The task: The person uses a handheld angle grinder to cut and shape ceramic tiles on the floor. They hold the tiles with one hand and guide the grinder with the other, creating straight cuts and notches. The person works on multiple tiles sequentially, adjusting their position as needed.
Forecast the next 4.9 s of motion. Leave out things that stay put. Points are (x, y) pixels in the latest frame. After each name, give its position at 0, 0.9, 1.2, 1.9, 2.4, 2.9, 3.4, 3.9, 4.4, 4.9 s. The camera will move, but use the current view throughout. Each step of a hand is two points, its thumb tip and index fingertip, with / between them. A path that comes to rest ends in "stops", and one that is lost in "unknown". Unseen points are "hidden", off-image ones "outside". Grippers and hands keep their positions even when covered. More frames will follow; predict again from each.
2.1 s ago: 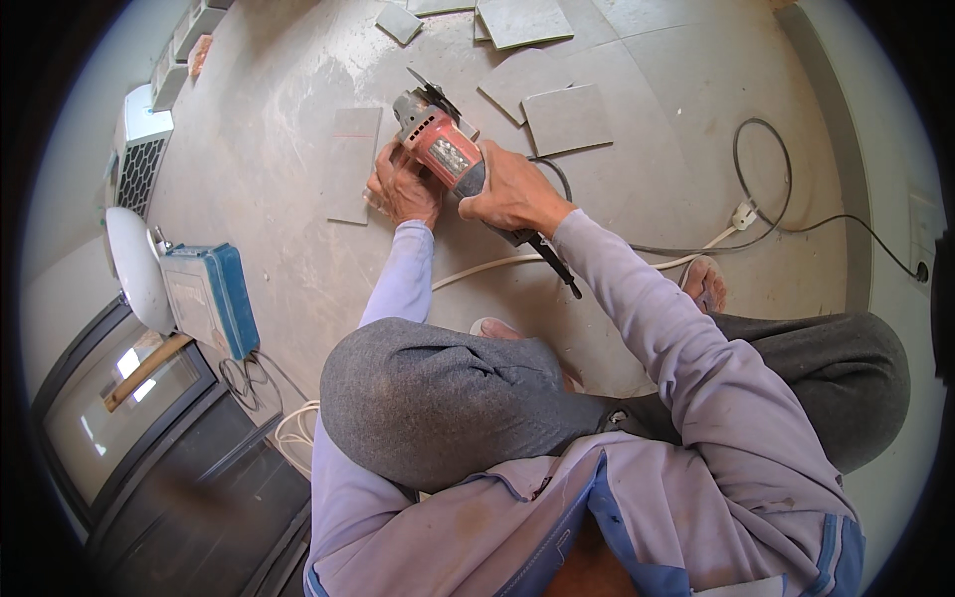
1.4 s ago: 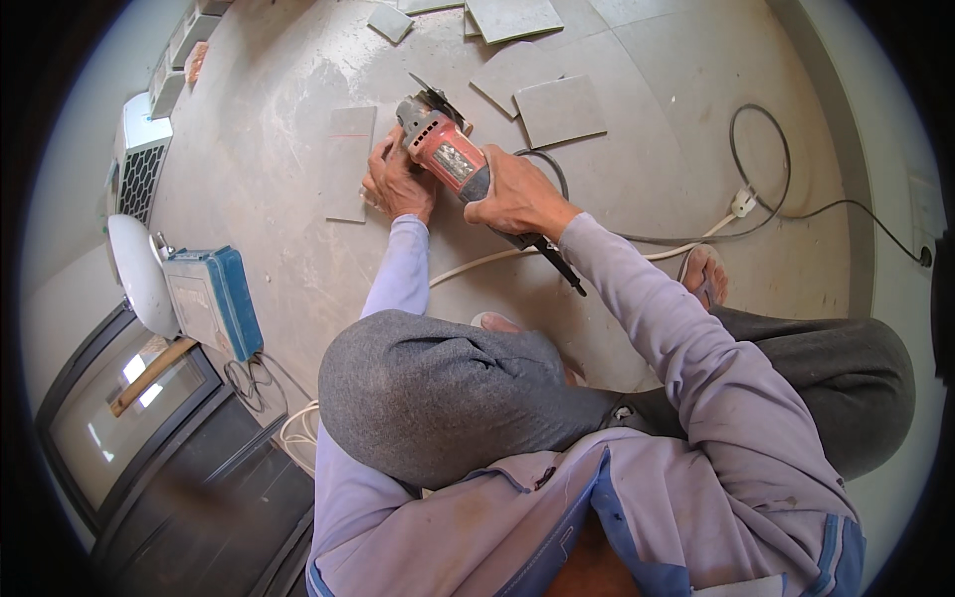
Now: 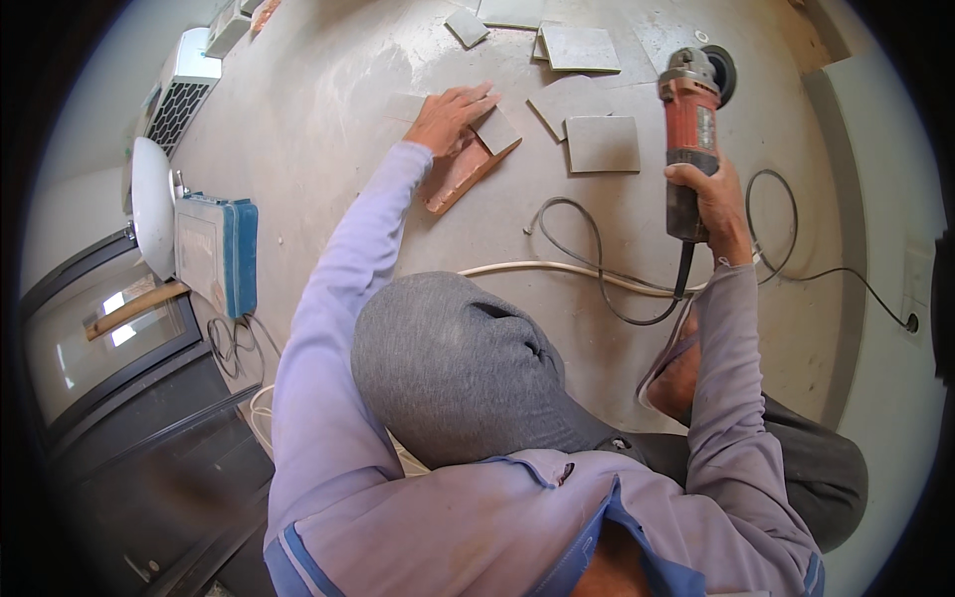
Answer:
red and black angle grinder: (691, 137) (648, 105) (645, 112) (615, 107) (478, 148) (478, 141) (480, 136) stops
small gray ceramic tile: (489, 125) (471, 250) stops
long gray ceramic tile: (391, 131) (391, 131) (396, 135) (478, 124) (491, 119) (494, 116) stops
left hand: (464, 138)/(495, 100) (468, 245)/(450, 221) (421, 162)/(370, 145) (492, 163)/(452, 112) (478, 168)/(451, 132) stops
right hand: (670, 171)/(680, 154) (638, 149)/(646, 130) (633, 151)/(642, 129) (601, 156)/(616, 119) (501, 200)/(507, 154) (502, 191)/(514, 157) (500, 184)/(510, 149) stops

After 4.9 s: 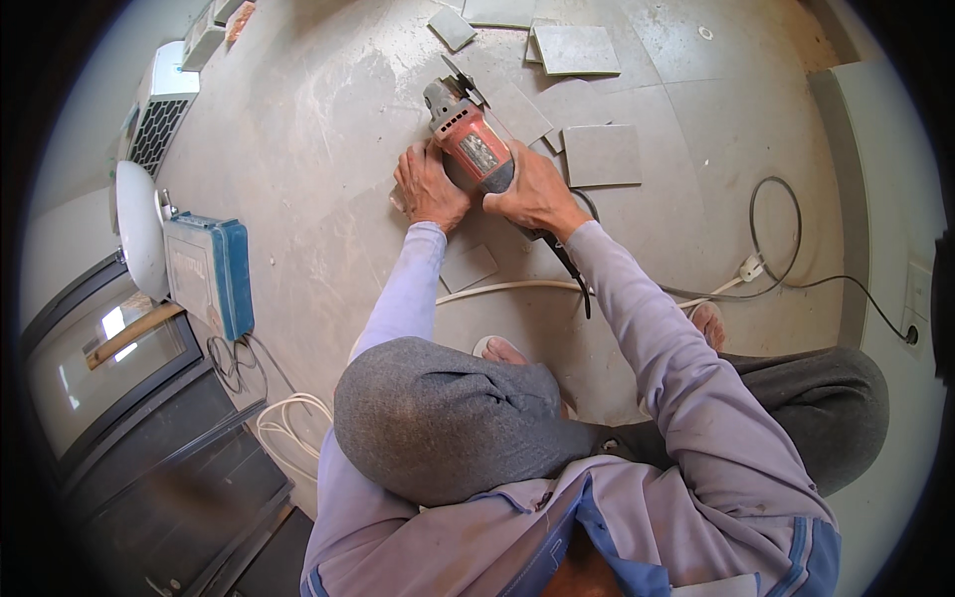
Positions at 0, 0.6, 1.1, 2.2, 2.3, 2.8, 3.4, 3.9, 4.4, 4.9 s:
right hand: (494, 197)/(503, 156) (491, 198)/(503, 159) (494, 200)/(505, 160) (493, 201)/(504, 160) (493, 202)/(504, 161) (496, 203)/(507, 161) (497, 205)/(507, 166) stops

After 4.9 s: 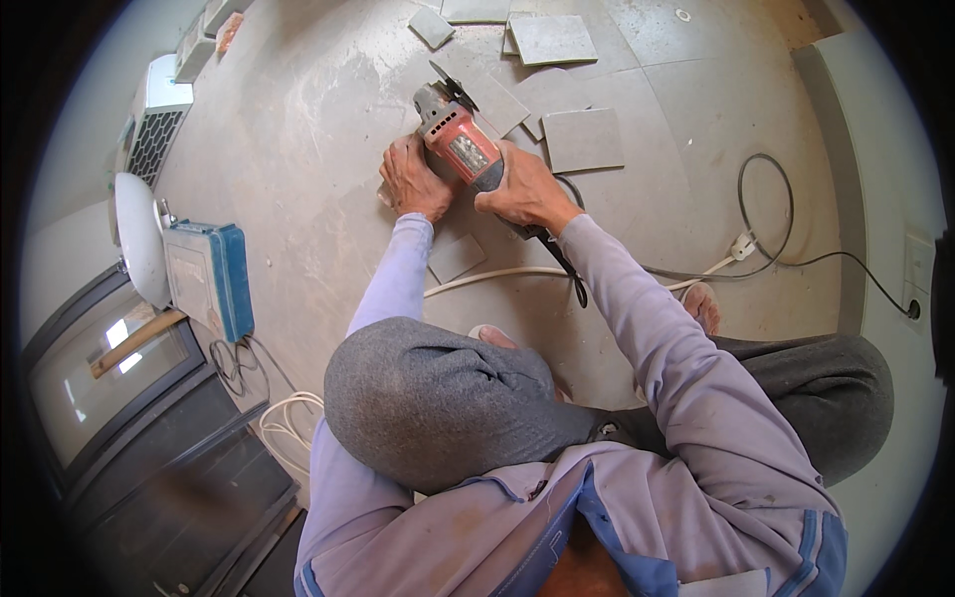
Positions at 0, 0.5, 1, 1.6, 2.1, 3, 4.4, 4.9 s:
red and black angle grinder: (464, 146) (466, 149) (470, 153) (475, 154) (478, 158) (483, 166) (492, 174) (496, 179)
long gray ceramic tile: (477, 119) (479, 119) (480, 120) (480, 120) (480, 121) (465, 130) (457, 128) (457, 128)
right hand: (484, 198)/(493, 163) (487, 200)/(496, 165) (491, 205)/(497, 166) (493, 209)/(500, 169) (496, 211)/(504, 175) (503, 219)/(512, 183) (511, 229)/(521, 189) (516, 234)/(526, 193)

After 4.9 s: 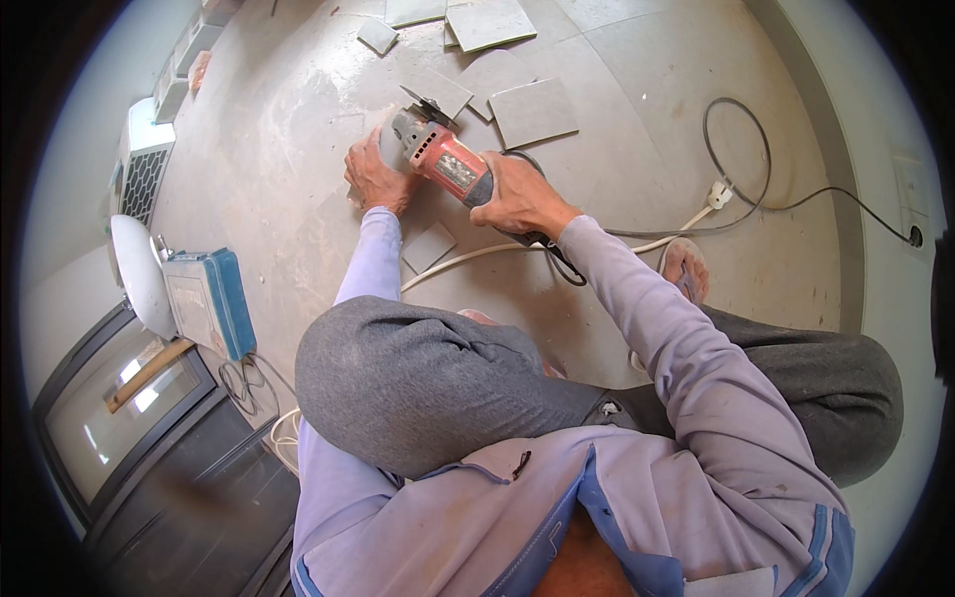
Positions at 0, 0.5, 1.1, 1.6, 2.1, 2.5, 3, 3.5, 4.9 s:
red and black angle grinder: (454, 166) (458, 169) (463, 173) (451, 165) (435, 152) (424, 144) (417, 138) (418, 139) (435, 149)
right hand: (479, 215)/(486, 175) (485, 219)/(490, 179) (489, 224)/(494, 181) (479, 214)/(485, 178) (462, 200)/(471, 165) (453, 191)/(459, 159) (444, 185)/(458, 152) (445, 186)/(457, 153) (460, 198)/(471, 163)

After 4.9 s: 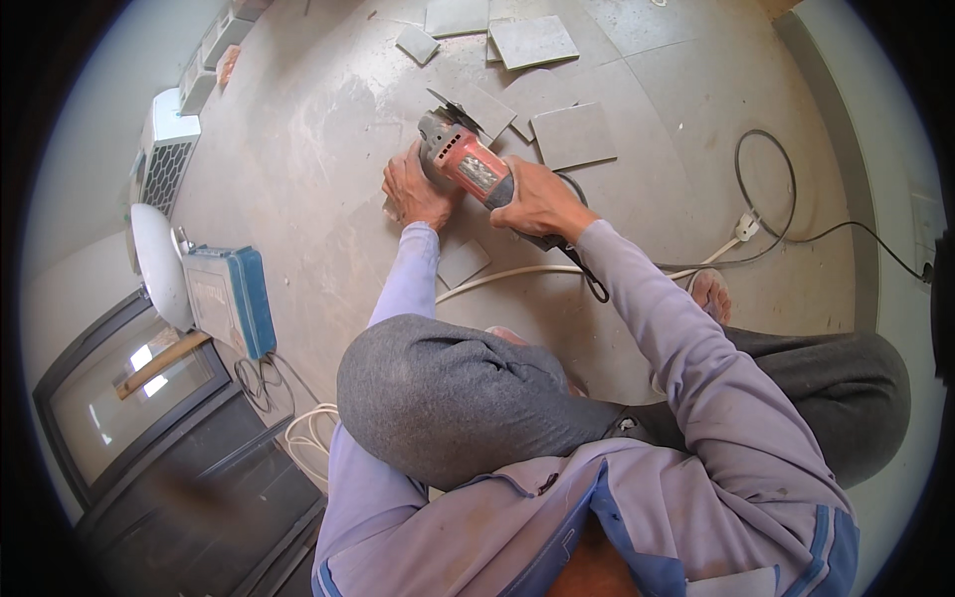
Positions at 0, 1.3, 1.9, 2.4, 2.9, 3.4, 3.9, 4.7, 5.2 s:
red and black angle grinder: (475, 166) (481, 170) (478, 168) (481, 171) (484, 174) (484, 172) (489, 177) (481, 176) (490, 180)
long gray ceramic tile: (457, 134) (453, 136) (454, 135) (453, 136) (453, 138) (452, 137) (451, 138) (421, 157) (425, 157)
right hand: (498, 216)/(509, 181) (507, 221)/(514, 185) (504, 218)/(511, 182) (508, 223)/(517, 186) (512, 226)/(520, 189) stops

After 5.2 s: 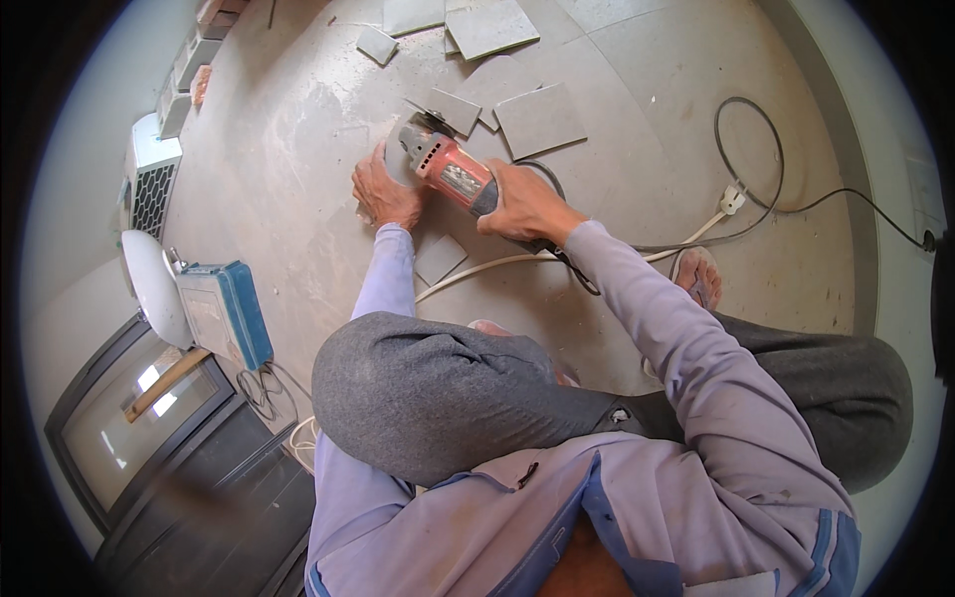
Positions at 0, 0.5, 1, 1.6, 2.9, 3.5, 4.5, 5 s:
red and black angle grinder: (457, 175) (544, 71) (482, 96) (410, 143) (396, 161) (401, 156) (416, 140) (423, 132)
long gray ceramic tile: (394, 157) (389, 154) (416, 154) (425, 160) (430, 164) (432, 161) stops
left hand: (432, 171)/(382, 144) (397, 159)/(387, 142) (410, 157)/(418, 157) (468, 196)/(411, 167) (469, 187)/(429, 166) stops
right hand: (485, 221)/(493, 181) (551, 113)/(540, 89) (504, 108)/(471, 130) (414, 152)/(425, 165) (397, 162)/(417, 178) (401, 157)/(421, 173) (416, 144)/(432, 156) (424, 134)/(439, 149)

